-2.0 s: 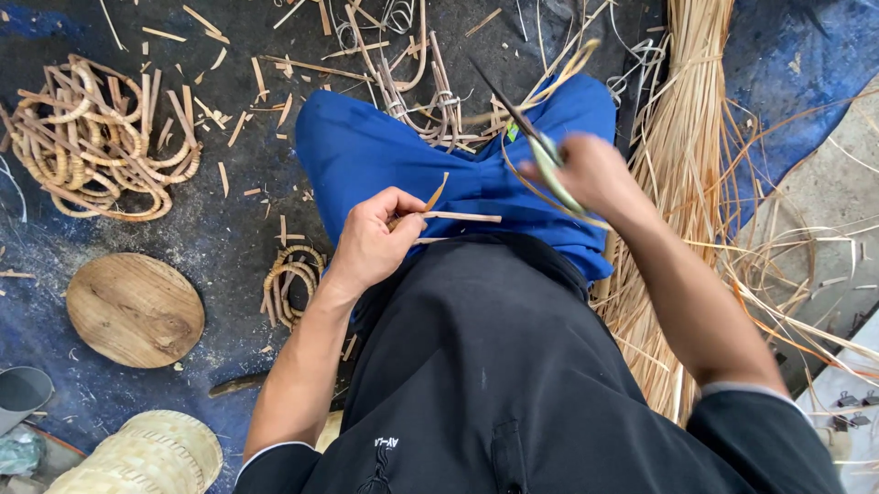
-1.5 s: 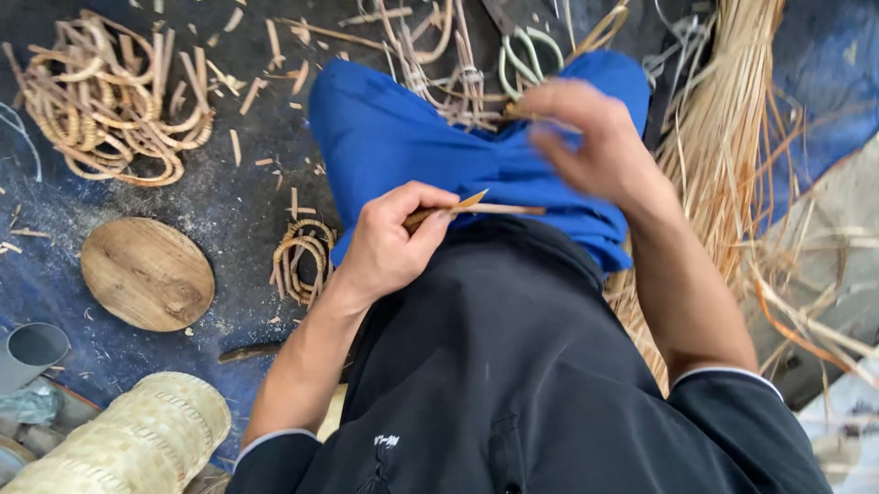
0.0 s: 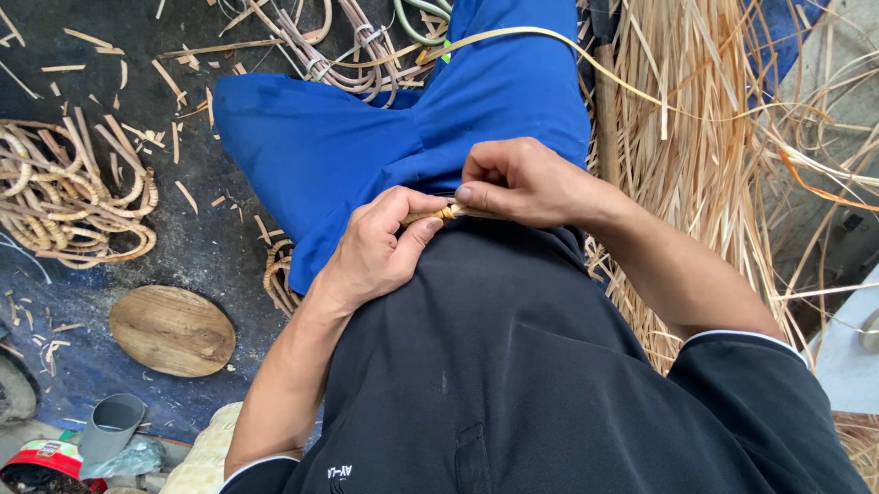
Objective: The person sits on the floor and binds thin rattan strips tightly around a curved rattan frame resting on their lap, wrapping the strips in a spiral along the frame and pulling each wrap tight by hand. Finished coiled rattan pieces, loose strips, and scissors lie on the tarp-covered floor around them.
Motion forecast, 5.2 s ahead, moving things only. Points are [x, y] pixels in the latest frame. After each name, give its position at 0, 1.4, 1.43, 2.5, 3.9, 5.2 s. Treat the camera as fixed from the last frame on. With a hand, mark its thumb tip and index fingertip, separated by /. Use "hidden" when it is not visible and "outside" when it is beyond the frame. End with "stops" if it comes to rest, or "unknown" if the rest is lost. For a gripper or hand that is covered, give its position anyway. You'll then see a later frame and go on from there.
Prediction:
right hand: [460, 193]/[473, 195] [456, 215]/[451, 177] [456, 215]/[450, 178] [467, 198]/[467, 197] [454, 222]/[454, 188] [480, 193]/[468, 197]

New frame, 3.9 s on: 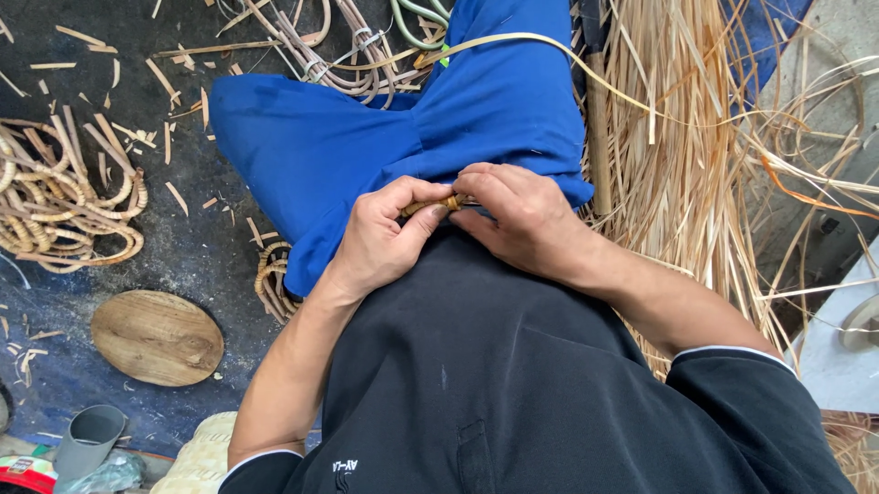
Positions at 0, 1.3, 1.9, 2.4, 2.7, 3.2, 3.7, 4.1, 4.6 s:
right hand: [458, 219]/[458, 186] [484, 191]/[471, 196] [476, 192]/[476, 195] [474, 203]/[465, 196] [472, 179]/[471, 177] [473, 199]/[473, 199] [467, 200]/[469, 198] [465, 204]/[458, 184] [474, 202]/[472, 173]

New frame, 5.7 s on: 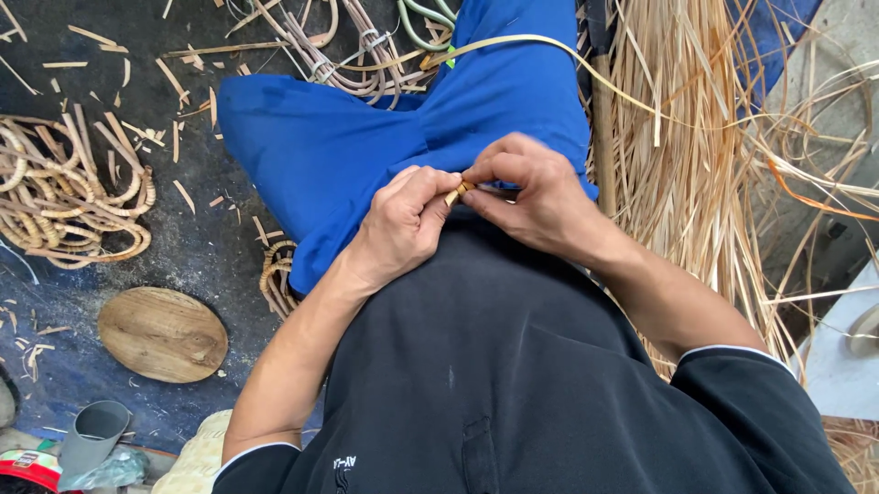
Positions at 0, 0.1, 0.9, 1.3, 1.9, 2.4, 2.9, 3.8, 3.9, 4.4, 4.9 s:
U-shaped wrapped rattan frame: [457, 191] [462, 198] [453, 193] [454, 173] [430, 152] [407, 168] [417, 160] [436, 177] [436, 176] [436, 174] [444, 161]
left hand: [446, 193]/[456, 181] [454, 198]/[461, 184] [462, 204]/[457, 183] [443, 181]/[447, 175] [431, 190]/[445, 175] [425, 197]/[425, 183] [442, 186]/[435, 180] [441, 193]/[441, 182] [438, 190]/[441, 176] [432, 189]/[439, 175] [445, 168]/[433, 164]
right hand: [467, 194]/[470, 176] [472, 195]/[475, 178] [471, 183]/[481, 191] [463, 168]/[472, 179] [448, 180]/[456, 190] [446, 178]/[457, 190] [459, 169]/[472, 183] [453, 182]/[461, 192] [454, 180]/[458, 190] [451, 179]/[459, 195] [456, 153]/[469, 175]

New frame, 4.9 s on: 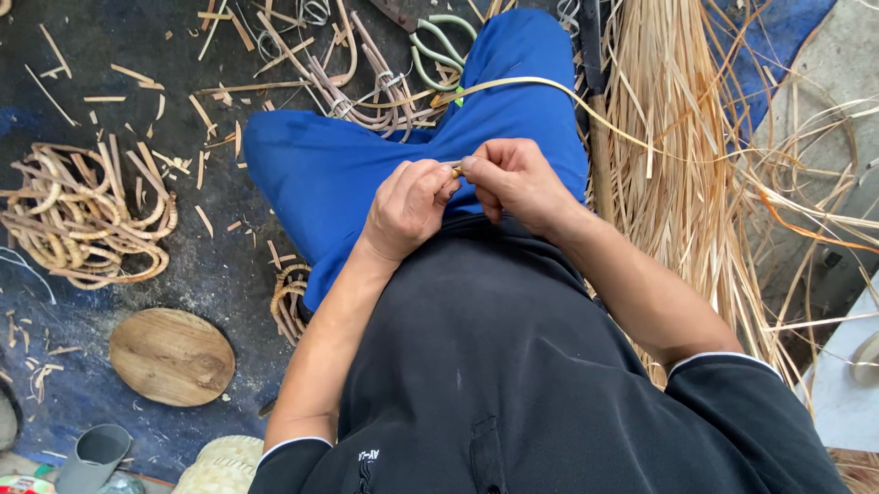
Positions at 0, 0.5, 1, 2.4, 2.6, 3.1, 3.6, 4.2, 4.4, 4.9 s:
U-shaped wrapped rattan frame: [455, 169] [455, 169] [459, 168] [446, 148] [432, 145] [377, 322] [383, 301] [395, 311] [398, 324] [402, 393]
left hand: [455, 176]/[445, 170] [448, 167]/[445, 171] [451, 164]/[446, 167] [440, 177]/[430, 169] [441, 193]/[432, 185] [355, 329]/[368, 308] [363, 296]/[373, 285] [356, 320]/[365, 306] [350, 312]/[355, 297] [389, 408]/[366, 401]
right hand: [465, 162]/[477, 184] [463, 164]/[474, 183] [467, 170]/[477, 187] [455, 170]/[440, 155] [447, 169]/[438, 169] [396, 311]/[398, 313] [396, 311]/[400, 279] [455, 315]/[473, 309] [409, 319]/[424, 286] [420, 417]/[474, 366]

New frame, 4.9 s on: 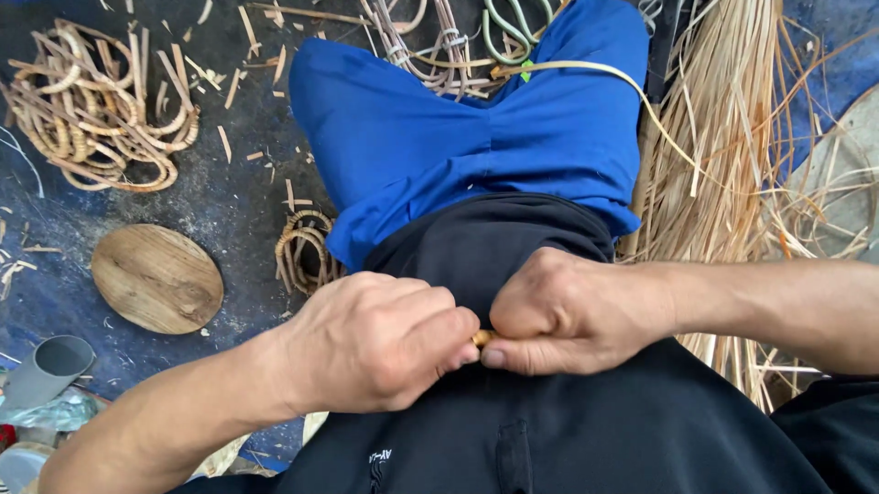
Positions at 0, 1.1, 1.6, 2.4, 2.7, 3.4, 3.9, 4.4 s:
scissors with pale green handles: [512, 22] [512, 22] [512, 22] [512, 22] [512, 22] outside [495, 95] [486, 100]
U-shaped wrapped rattan frame: [482, 338] [478, 316] [491, 273] [508, 287] [502, 283] [304, 156] [293, 142] [299, 156]
left hand: [470, 349]/[451, 335] [474, 312]/[473, 281] [485, 307]/[469, 300] [495, 346]/[475, 325] [495, 331]/[467, 316] [330, 197]/[313, 165] [337, 176]/[311, 135] [337, 185]/[269, 135]
right hand: [493, 366]/[553, 329] [500, 342]/[469, 310] [512, 309]/[535, 288] [513, 364]/[544, 341] [519, 352]/[558, 332] [521, 41]/[536, 6] [504, 138]/[508, 60] [489, 154]/[510, 76]

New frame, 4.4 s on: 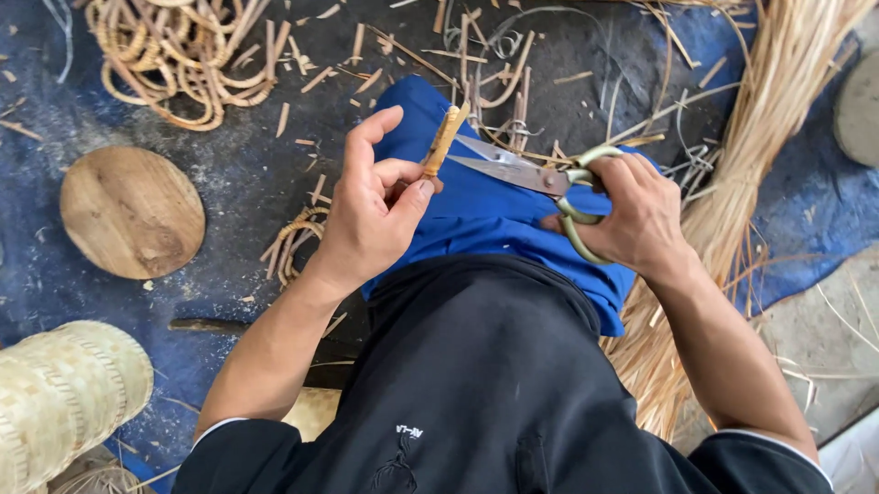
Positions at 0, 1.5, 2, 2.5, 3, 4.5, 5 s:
scissors with pale green handles: [552, 181] [581, 79] stops
U-shaped wrapped rattan frame: [442, 143] [283, 229] [321, 232] stops
long thin rattan strip: [643, 140] [584, 174] [576, 215] [558, 239] [526, 160] [577, 265] [558, 218]
left hand: [426, 183]/[396, 115] [248, 237]/[251, 224] [417, 166]/[417, 152] [560, 216]/[566, 208] [513, 134]/[513, 131] [563, 238]/[575, 220] [552, 168]/[561, 161]
right hand: [544, 221]/[591, 172] [584, 171]/[604, 164] [572, 233]/[580, 218] [583, 278]/[586, 277] [582, 288]/[594, 259] [586, 287]/[589, 290] [608, 307]/[611, 317]

